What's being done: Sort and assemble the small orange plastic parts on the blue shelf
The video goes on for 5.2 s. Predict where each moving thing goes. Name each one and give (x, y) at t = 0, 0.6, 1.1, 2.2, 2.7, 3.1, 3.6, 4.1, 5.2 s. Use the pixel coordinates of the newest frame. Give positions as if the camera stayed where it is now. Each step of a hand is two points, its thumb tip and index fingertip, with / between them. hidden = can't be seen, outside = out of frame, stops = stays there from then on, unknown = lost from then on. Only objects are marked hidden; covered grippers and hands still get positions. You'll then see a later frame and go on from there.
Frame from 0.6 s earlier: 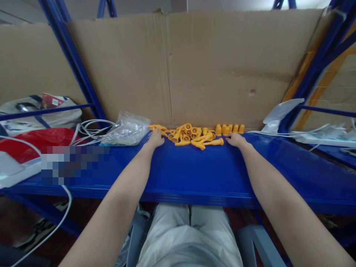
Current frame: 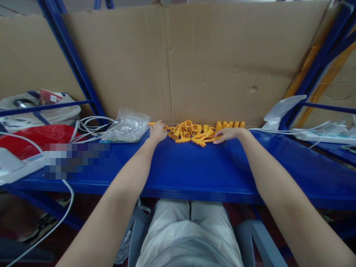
orange T-handle corkscrew: (210, 140) (206, 128) (201, 127) (186, 126) (186, 128) (184, 130) (176, 122) (165, 116) (161, 120)
orange corkscrew sleeve: (218, 138) (213, 123) (208, 114) (197, 129) (196, 126) (196, 125) (225, 119) (234, 129) (233, 131)
left hand: (164, 130)/(167, 127) (187, 127)/(190, 126) (197, 134)/(192, 132) (190, 129)/(190, 132) (191, 128)/(189, 132) (196, 127)/(190, 133) (182, 119)/(179, 125) (170, 116)/(170, 116) (166, 127)/(167, 121)
right hand: (210, 139)/(214, 135) (202, 128)/(208, 129) (197, 114)/(201, 115) (195, 131)/(193, 129) (197, 129)/(193, 126) (198, 124)/(192, 125) (221, 119)/(223, 117) (231, 132)/(233, 128) (229, 135)/(230, 131)

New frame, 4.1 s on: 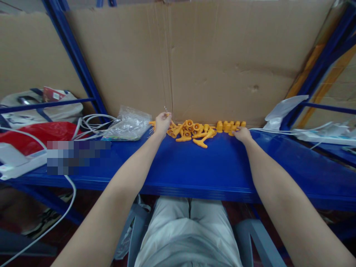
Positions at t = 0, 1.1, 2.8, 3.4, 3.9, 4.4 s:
orange T-handle corkscrew: (166, 115) (162, 119) (157, 123) (155, 124) stops
left hand: (171, 114)/(171, 114) (167, 126)/(168, 120) (166, 131)/(169, 130) (165, 134)/(168, 127) (167, 134)/(172, 131) (167, 126)/(170, 127)
right hand: (232, 132)/(234, 128) (230, 135)/(230, 131) (230, 135)/(227, 134) stops

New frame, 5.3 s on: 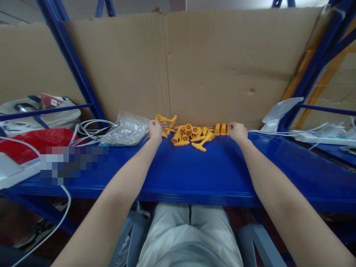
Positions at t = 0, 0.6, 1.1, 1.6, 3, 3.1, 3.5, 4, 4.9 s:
orange T-handle corkscrew: (171, 121) (190, 115) (182, 121) (181, 125) (164, 127) (163, 126) (154, 129) stops
orange corkscrew sleeve: (161, 119) (188, 127) (195, 124) (194, 129) (223, 119) (229, 120) (239, 132) (238, 134) (235, 133)
left hand: (156, 117)/(158, 120) (190, 123)/(189, 124) (186, 125)/(190, 123) (186, 131)/(188, 132) (166, 129)/(169, 127) (164, 128)/(168, 126) (163, 136)/(169, 134) (166, 136)/(166, 136) (168, 140)/(170, 139)
right hand: (230, 126)/(226, 128) (191, 113)/(192, 123) (192, 122)/(192, 124) (189, 127)/(192, 129) (220, 121)/(221, 117) (225, 122)/(227, 119) (236, 131)/(237, 130) (238, 136)/(237, 134) (232, 136)/(231, 134)

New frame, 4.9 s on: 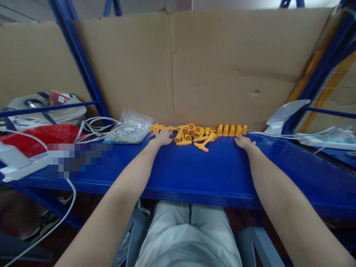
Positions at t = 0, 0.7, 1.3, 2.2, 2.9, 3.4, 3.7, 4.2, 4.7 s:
orange T-handle corkscrew: hidden hidden (180, 130) (188, 116) (188, 117) (188, 127) (187, 133) stops
orange corkscrew sleeve: hidden hidden (174, 132) (178, 123) (190, 128) (202, 129) (201, 132) (199, 130) (198, 131)
left hand: (171, 139)/(173, 138) (169, 136)/(170, 135) (179, 135)/(175, 138) (180, 123)/(177, 124) (192, 126)/(195, 119) (190, 131)/(193, 131) (193, 134)/(191, 136) stops
right hand: (235, 137)/(234, 135) (234, 138)/(233, 137) (234, 138)/(233, 137) (202, 124)/(199, 127) (192, 122)/(190, 121) (195, 130)/(196, 132) (196, 135)/(196, 134) (198, 131)/(195, 130) (200, 131)/(195, 129)

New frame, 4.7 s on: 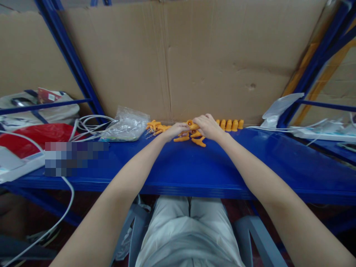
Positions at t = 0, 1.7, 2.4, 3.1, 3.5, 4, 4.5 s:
orange T-handle corkscrew: (182, 129) (169, 117) (168, 123) (169, 124) (170, 124) (164, 122) (165, 125)
orange corkscrew sleeve: (195, 127) (220, 130) stops
left hand: (191, 130)/(188, 132) (169, 123)/(170, 119) (171, 135)/(170, 127) (171, 133)/(171, 129) (171, 134)/(172, 127) (166, 130)/(166, 124) (167, 130)/(166, 127)
right hand: (197, 126)/(192, 125) (218, 133)/(219, 134) (218, 132)/(221, 133) (220, 131)/(222, 129) stops

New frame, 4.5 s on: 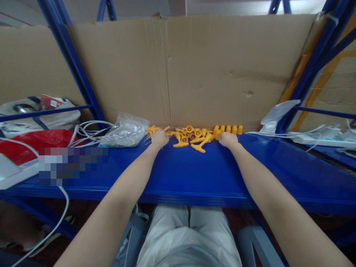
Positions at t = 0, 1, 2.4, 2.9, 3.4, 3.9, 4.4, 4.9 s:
orange corkscrew with sleeve: (181, 145) (181, 145) (190, 131) stops
left hand: (166, 135)/(166, 133) (176, 143)/(181, 143) (186, 131)/(189, 126) (187, 133)/(189, 135) (192, 132)/(186, 135) (188, 136)/(189, 136) (190, 134)/(187, 136) (189, 135)/(186, 138)
right hand: (220, 136)/(221, 136) (220, 137)/(222, 136) (192, 132)/(192, 130) (192, 133)/(191, 131) (192, 130)/(188, 130) (194, 135)/(191, 134) (193, 131)/(189, 131) (194, 132)/(189, 133)

